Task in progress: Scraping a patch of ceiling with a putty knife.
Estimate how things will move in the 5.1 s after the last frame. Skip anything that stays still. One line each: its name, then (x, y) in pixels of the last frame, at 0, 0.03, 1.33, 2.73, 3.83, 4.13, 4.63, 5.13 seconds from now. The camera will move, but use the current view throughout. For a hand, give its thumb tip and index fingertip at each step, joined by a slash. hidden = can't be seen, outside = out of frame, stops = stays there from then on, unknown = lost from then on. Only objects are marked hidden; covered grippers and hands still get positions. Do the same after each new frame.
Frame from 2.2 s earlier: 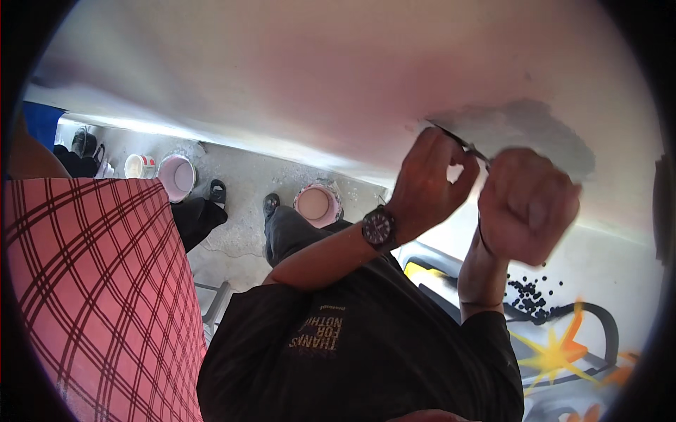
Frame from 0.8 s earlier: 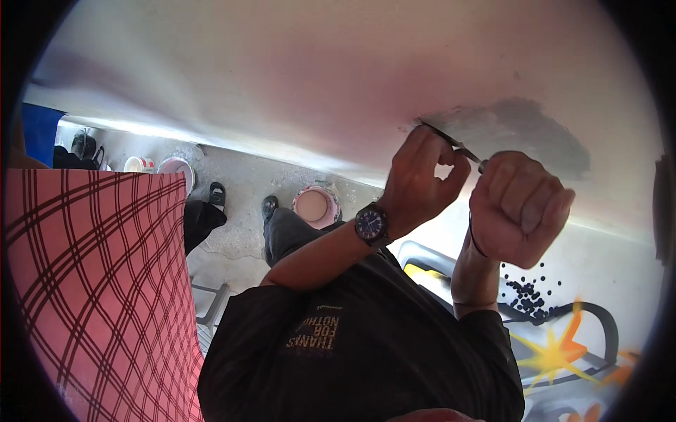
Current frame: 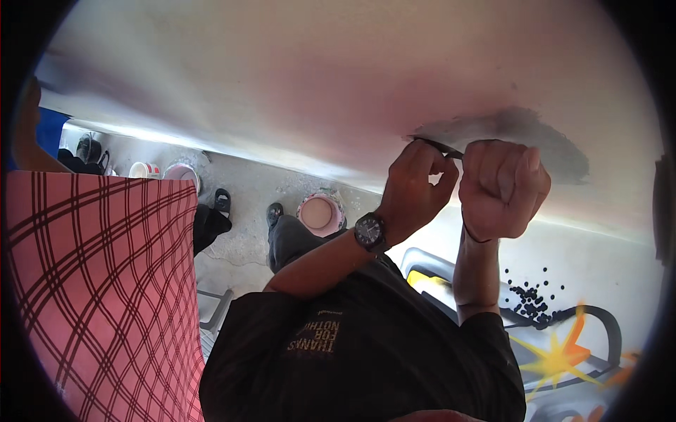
putty knife with wooden handle: (452, 153) (455, 153) (472, 167) (472, 172) (496, 184) (497, 182) (491, 184) (489, 184)
left hand: (455, 161)/(445, 165) (454, 163)/(445, 167) (466, 173)/(459, 175) (467, 177)/(459, 180) (484, 185)/(477, 188) stops
right hand: (546, 173)/(515, 206) (540, 166)/(513, 201) (559, 196)/(523, 222) (551, 189)/(522, 218) (554, 202)/(531, 221) (565, 211)/(536, 229) (556, 201)/(534, 225) (551, 209)/(527, 227)

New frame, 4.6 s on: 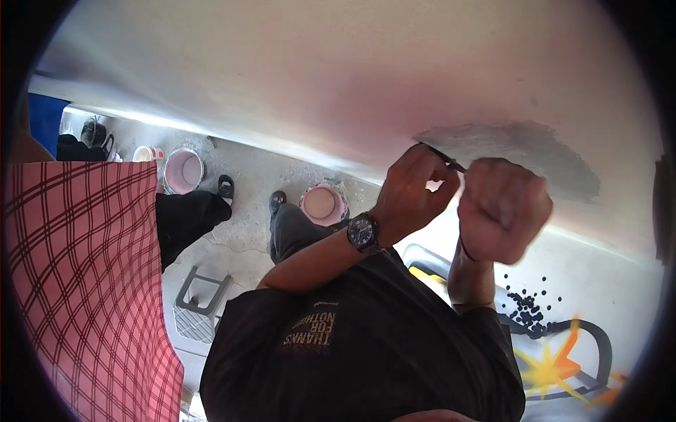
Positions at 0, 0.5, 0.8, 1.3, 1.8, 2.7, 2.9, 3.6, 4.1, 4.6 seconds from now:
putty knife with wooden handle: (455, 166) (454, 167) (442, 165) (446, 170) (466, 174) (438, 158) (433, 172) (371, 215) (399, 164) (379, 152)
left hand: (454, 172)/(442, 176) (450, 172)/(441, 176) (444, 172)/(434, 176) (445, 174)/(435, 176) (457, 178)/(448, 179) (434, 163)/(423, 169) (418, 167)/(407, 176) (359, 209)/(358, 208) (337, 204)/(336, 200) (317, 185)/(317, 186)
right hand: (543, 189)/(512, 223) (535, 201)/(503, 226) (522, 194)/(492, 219) (529, 192)/(493, 224) (542, 190)/(510, 220) (533, 192)/(492, 222) (529, 213)/(492, 235) (382, 235)/(375, 219) (392, 190)/(381, 183) (376, 168)/(364, 167)

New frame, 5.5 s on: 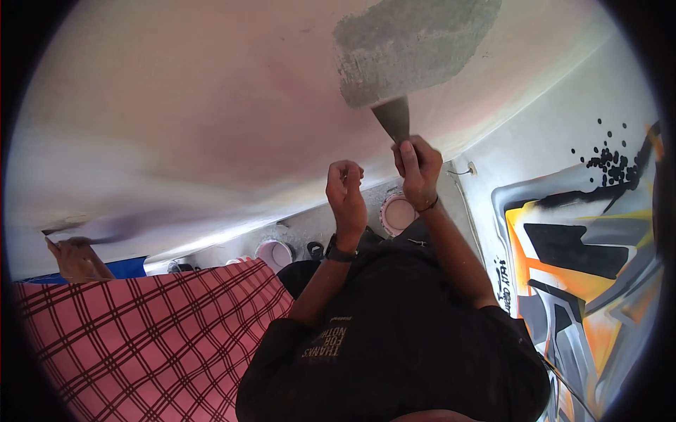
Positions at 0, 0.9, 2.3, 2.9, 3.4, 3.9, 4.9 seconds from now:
putty knife with wooden handle: (399, 133) (386, 115) (367, 114) (383, 110) (384, 109) (385, 111) (375, 115)
left hand: (354, 165)/(359, 168) (374, 105)/(396, 119) (346, 99)/(378, 117) (366, 97)/(395, 116) (367, 93)/(396, 114) (367, 95)/(396, 116) (352, 101)/(386, 121)
right hand: (403, 139)/(395, 148) (391, 142)/(381, 139) (373, 147)/(368, 151) (388, 143)/(381, 148) (388, 143)/(385, 146) (389, 148)/(382, 150) (377, 149)/(372, 153)

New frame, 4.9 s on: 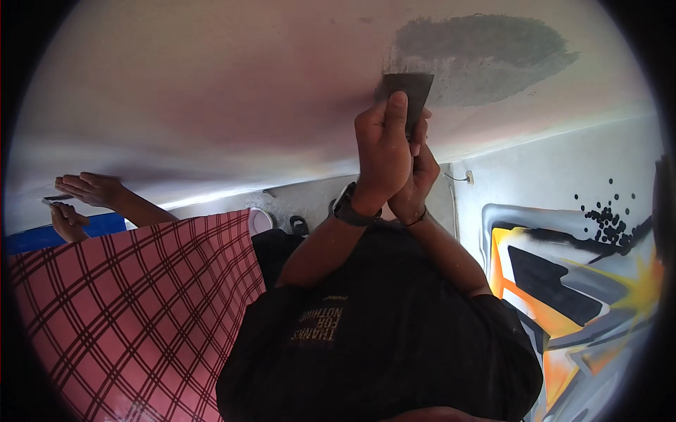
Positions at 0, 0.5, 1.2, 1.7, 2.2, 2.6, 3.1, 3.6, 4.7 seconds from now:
putty knife with wooden handle: (412, 113) (392, 111) (398, 102) (360, 88) (355, 94) (346, 95) (344, 102) (344, 91) (347, 108)
left hand: (397, 94)/(423, 123) (374, 93)/(407, 122) (378, 78)/(412, 114) (332, 65)/(373, 100) (323, 67)/(365, 100) (318, 73)/(356, 104) (318, 82)/(352, 111) (310, 70)/(350, 96) (319, 86)/(353, 108)
right hand: (403, 146)/(397, 149) (388, 146)/(383, 150) (392, 139)/(384, 143) (358, 127)/(354, 133) (354, 128)/(349, 135) (346, 129)/(344, 134) (343, 137)/(338, 140) (343, 129)/(347, 136) (339, 149)/(343, 134)

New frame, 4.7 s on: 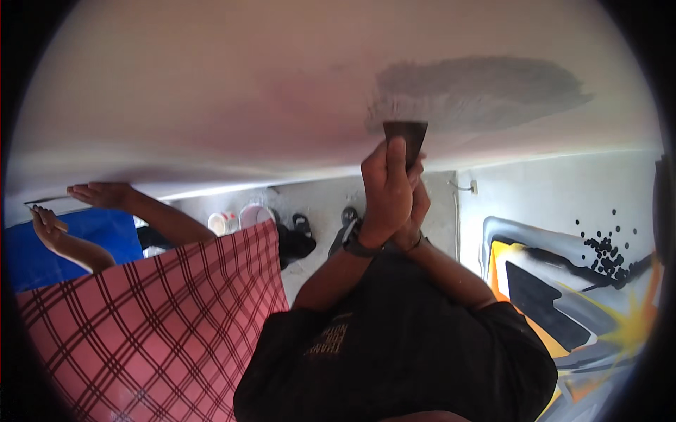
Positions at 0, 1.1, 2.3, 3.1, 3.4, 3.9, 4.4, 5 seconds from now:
putty knife with wooden handle: (409, 153) (421, 144) (448, 146) (454, 143) (452, 145) (444, 147) (449, 145) (432, 143)
left hand: (395, 135)/(419, 158) (414, 128)/(428, 154) (443, 128)/(458, 158) (447, 123)/(464, 154) (443, 124)/(461, 155) (438, 127)/(456, 158) (443, 123)/(458, 153) (426, 119)/(442, 150)
right hand: (392, 187)/(395, 171) (403, 184)/(402, 177) (433, 179)/(427, 180) (438, 176)/(430, 176) (438, 179)/(429, 179) (431, 181)/(424, 181) (428, 177)/(423, 174) (412, 178)/(411, 178)

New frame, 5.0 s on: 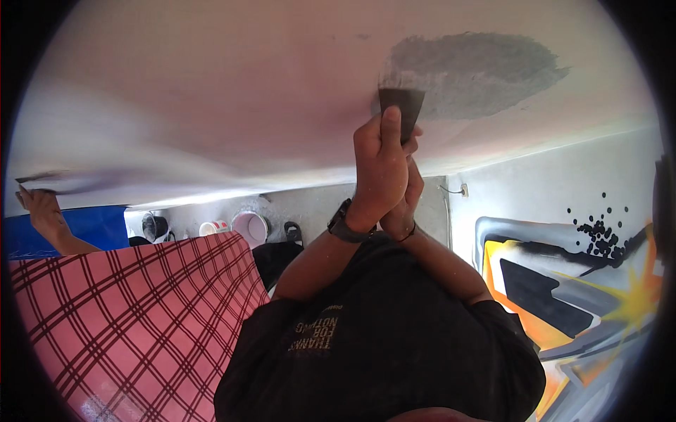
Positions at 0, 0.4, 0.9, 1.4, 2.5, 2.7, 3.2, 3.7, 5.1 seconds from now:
putty knife with wooden handle: (405, 127) (384, 122) (365, 130) (365, 108) (378, 171) (383, 173) (469, 191) (454, 189) (431, 155)
left hand: (393, 100)/(415, 131) (365, 98)/(391, 131) (346, 103)/(378, 135) (342, 95)/(371, 127) (360, 150)/(375, 166) (361, 155)/(362, 169) (376, 118)/(389, 118) (373, 149)/(383, 151) (404, 143)/(400, 140)
right hand: (389, 164)/(388, 165) (372, 160)/(368, 161) (356, 166)/(353, 169) (354, 157)/(347, 157) (391, 194)/(390, 185) (406, 197)/(401, 191) (487, 209)/(477, 214) (485, 195)/(474, 196) (454, 172)/(460, 162)

